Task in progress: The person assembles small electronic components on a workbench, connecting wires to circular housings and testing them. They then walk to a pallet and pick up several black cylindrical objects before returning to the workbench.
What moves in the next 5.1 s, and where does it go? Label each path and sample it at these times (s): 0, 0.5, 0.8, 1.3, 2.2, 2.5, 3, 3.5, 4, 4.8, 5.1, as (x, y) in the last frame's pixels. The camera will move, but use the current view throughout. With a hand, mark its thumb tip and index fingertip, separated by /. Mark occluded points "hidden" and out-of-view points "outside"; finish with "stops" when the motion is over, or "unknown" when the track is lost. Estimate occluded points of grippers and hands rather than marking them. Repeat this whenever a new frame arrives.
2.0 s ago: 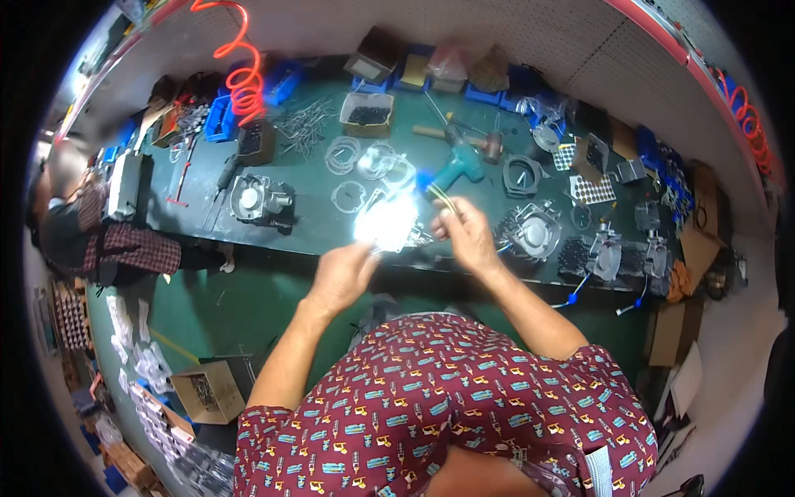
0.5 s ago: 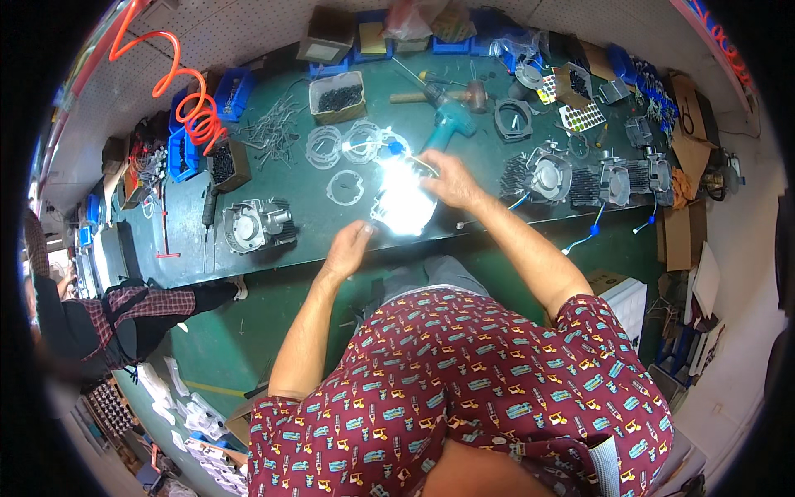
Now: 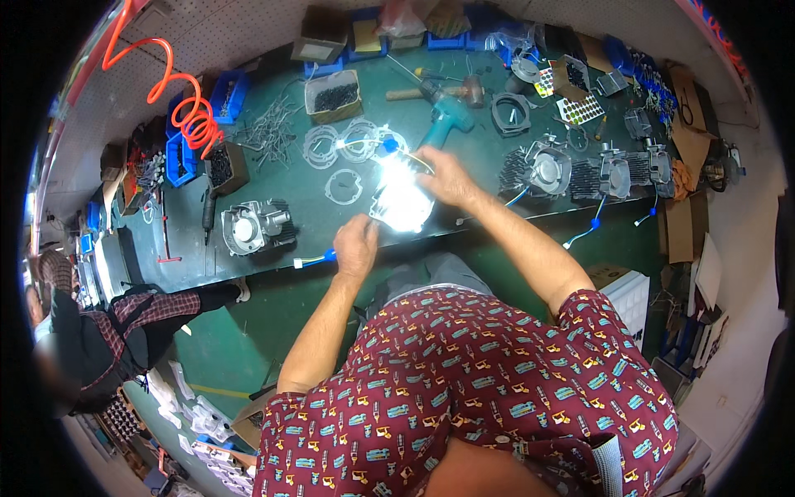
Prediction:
short cable with blue connector: (330, 256) (353, 267) (366, 273) (362, 273) (368, 276) (372, 269) (367, 271) (369, 269) (351, 264) (311, 254) (311, 254)
short cable with blue connector: (390, 145) (390, 142) (387, 143) (387, 141) (388, 140) (390, 141) (393, 139) (387, 141) (397, 125) (217, 252) (234, 242)
finned metal circular housing: (402, 203) (402, 201) (402, 201) (402, 200) (403, 201) (403, 201) (404, 200) (400, 201) (405, 196) (350, 205) (350, 205)
left hand: (373, 222)/(369, 224) (373, 220)/(368, 225) (374, 221)/(377, 225) (376, 219)/(377, 225) (379, 221)/(376, 226) (379, 220)/(382, 225) (381, 220)/(382, 225) (376, 219)/(379, 224) (368, 221)/(364, 220) (222, 248)/(226, 246) (237, 240)/(239, 241)
right hand: (416, 179)/(412, 160) (415, 178)/(412, 159) (414, 177)/(410, 158) (414, 177)/(409, 157) (416, 176)/(411, 157) (415, 176)/(410, 157) (417, 176)/(412, 156) (414, 174)/(407, 156) (412, 153)/(409, 148) (283, 225)/(298, 189) (282, 212)/(279, 184)

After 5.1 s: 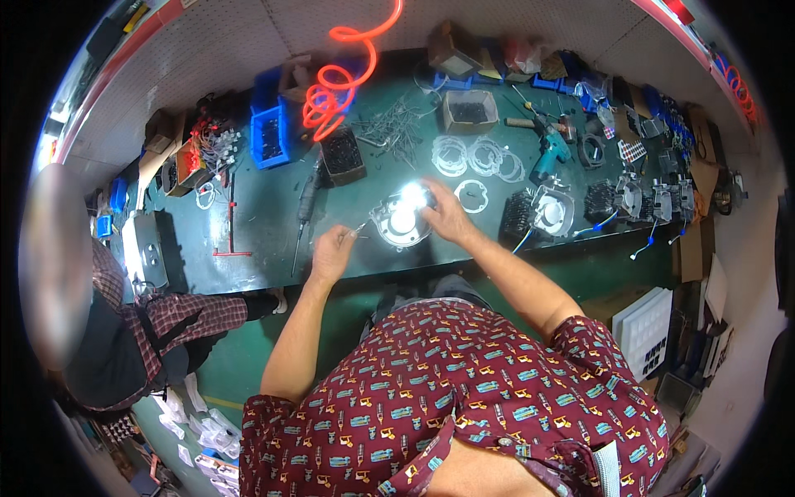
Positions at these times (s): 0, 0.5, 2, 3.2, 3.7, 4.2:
short cable with blue connector: (347, 237) (340, 253) (348, 235) (331, 254) (329, 265) (335, 263)
finned metal circular housing: (404, 219) (401, 220) (398, 221) (383, 216) stops
left hand: (353, 234)/(350, 237) (363, 232)/(366, 239) (369, 233)/(367, 237) (355, 229)/(354, 234) stops
right hand: (422, 210)/(421, 182) (418, 209)/(408, 183) (416, 208)/(406, 183) (398, 203)/(390, 180) (391, 208)/(383, 183) (392, 207)/(385, 184)

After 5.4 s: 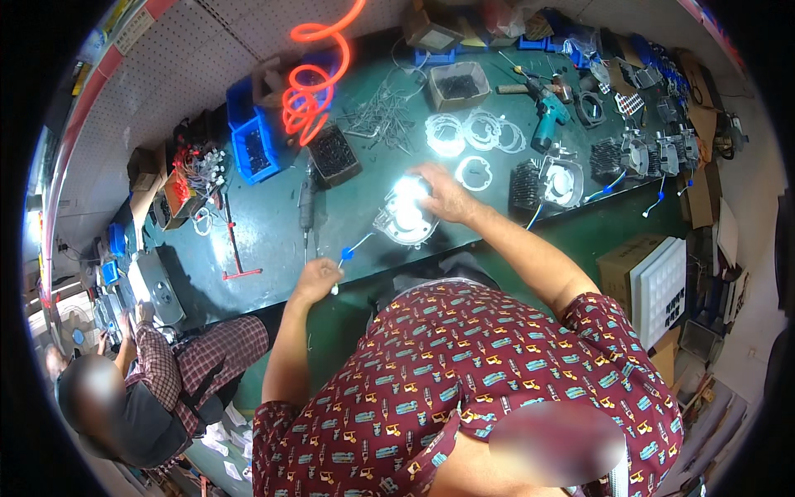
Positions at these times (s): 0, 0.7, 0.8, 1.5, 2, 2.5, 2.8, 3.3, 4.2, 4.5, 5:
short cable with blue connector: (347, 253) (366, 242) (388, 268) (370, 252) (354, 238) stops
small steel wrench: hidden hidden hidden hidden hidden hidden hidden (599, 106) (539, 149) (384, 289) (354, 229)
left hand: (342, 270)/(338, 266) (365, 263)/(370, 267) (381, 275)/(380, 279) (371, 223)/(362, 190) (426, 204)/(419, 188) (566, 192)/(568, 186) (566, 203)/(564, 198) (581, 222)/(575, 220) (563, 173)/(539, 152) (398, 242)/(404, 236) (368, 212)/(368, 216)
right hand: (422, 199)/(409, 174) (423, 198)/(411, 174) (422, 198)/(410, 174) (418, 201)/(411, 168) (548, 173)/(543, 159) (648, 131)/(645, 123) (618, 118)/(616, 113) (600, 113)/(596, 112) (585, 134)/(575, 126) (459, 201)/(442, 174) (406, 200)/(387, 171)

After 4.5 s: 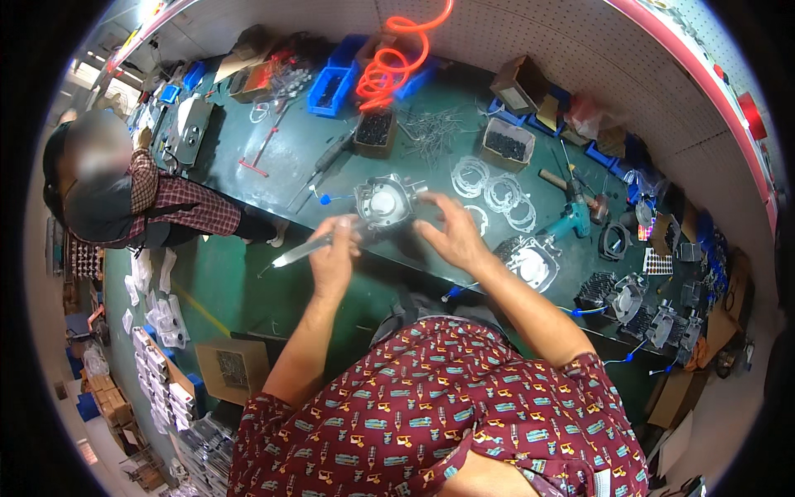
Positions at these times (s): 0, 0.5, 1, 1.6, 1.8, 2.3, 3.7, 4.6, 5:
short cable with blue connector: (455, 292) (455, 292) (455, 292) (455, 292) (455, 292) (453, 241) stops
finned metal housing with cable: (617, 297) (617, 297) (617, 297) (617, 297) (617, 297) (617, 297) (617, 297) (604, 294) (600, 291)
small steel wrench: (313, 246) (333, 195) (346, 225) (340, 230) (364, 245) (472, 289) (484, 290) (595, 313) (597, 307)
left hand: (347, 218)/(359, 220) (352, 188)/(352, 194) (359, 211)/(358, 203) (357, 213)/(359, 200) (375, 226)/(388, 213) (486, 276)/(486, 269) (495, 281)/(492, 264) (601, 315)/(597, 303) (606, 304)/(599, 293)
right hand: (422, 223)/(423, 194) (390, 203)/(393, 171) (395, 195)/(392, 177) (407, 196)/(415, 162) (499, 231)/(506, 197) (518, 248)/(517, 230) (511, 238)/(508, 223) (601, 274)/(601, 259) (595, 271)/(591, 262)

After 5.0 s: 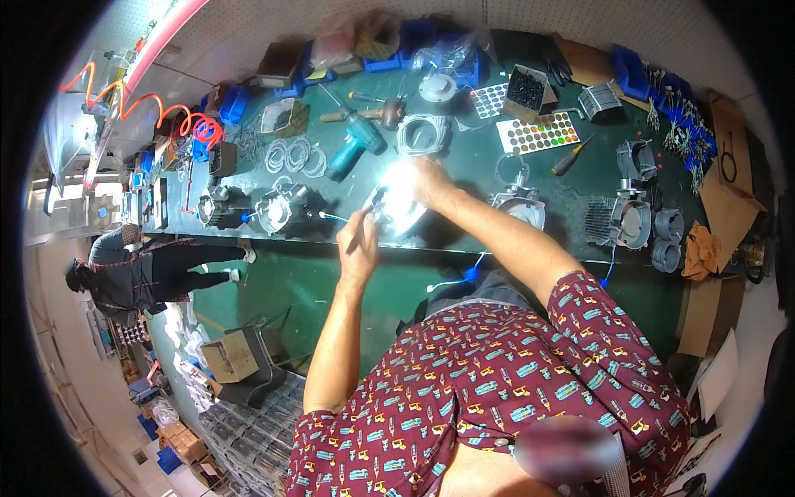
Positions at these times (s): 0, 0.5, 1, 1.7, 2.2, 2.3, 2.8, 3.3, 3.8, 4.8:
finned metal housing with cable: (520, 210) (520, 210) (520, 210) (520, 210) (520, 210) (520, 210) (520, 210) (520, 210) (517, 224) (517, 226)
small steel wrench: (364, 220) (388, 243) (355, 222) (348, 198) (351, 201) (353, 203) (368, 215) (372, 226) (389, 267) (440, 231)
left hand: (371, 213)/(372, 203) (391, 233)/(381, 216) (363, 218)/(365, 213) (360, 195)/(360, 199) (361, 201)/(361, 200) (361, 201)/(361, 199) (374, 217)/(370, 210) (374, 224)/(371, 215) (400, 250)/(402, 237) (459, 228)/(456, 224)
right hand: (403, 180)/(394, 172) (404, 181)/(395, 172) (405, 181)/(395, 172) (403, 179)/(394, 169) (404, 180)/(395, 169) (404, 181)/(395, 169) (405, 181)/(396, 170) (401, 181)/(393, 167) (500, 193)/(498, 163) (494, 198)/(491, 187)

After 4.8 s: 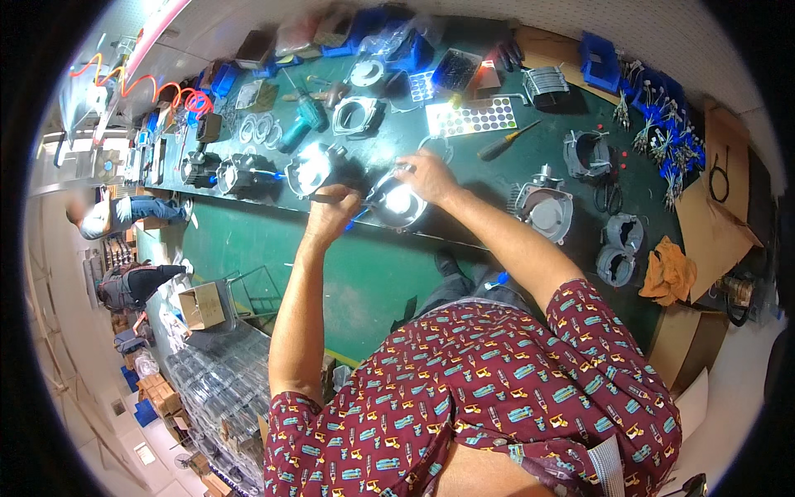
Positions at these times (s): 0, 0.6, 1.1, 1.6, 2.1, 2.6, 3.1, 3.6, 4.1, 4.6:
finned metal housing with cable: (544, 211) (544, 211) (544, 211) (544, 211) (542, 212) (527, 217) (525, 215) (521, 213) (540, 212) (540, 212)
small steel wrench: (339, 200) (360, 207) (382, 246) (371, 247) (429, 262) (463, 254) (457, 210) (475, 218) (477, 161) (496, 169)
left hand: (356, 199)/(358, 196) (365, 205)/(363, 202) (389, 232)/(380, 218) (380, 233)/(381, 221) (442, 257)/(443, 242) (491, 238)/(488, 232) (485, 210)/(485, 218) (495, 215)/(494, 214) (475, 186)/(463, 176) (487, 275)/(484, 260)
right hand: (397, 175)/(400, 165) (395, 171)/(400, 164) (398, 172)/(403, 164) (393, 173)/(404, 148) (524, 187)/(529, 164) (506, 187)/(509, 170) (505, 191)/(509, 169) (503, 192)/(507, 169) (559, 234)/(565, 234) (474, 277)/(465, 275)

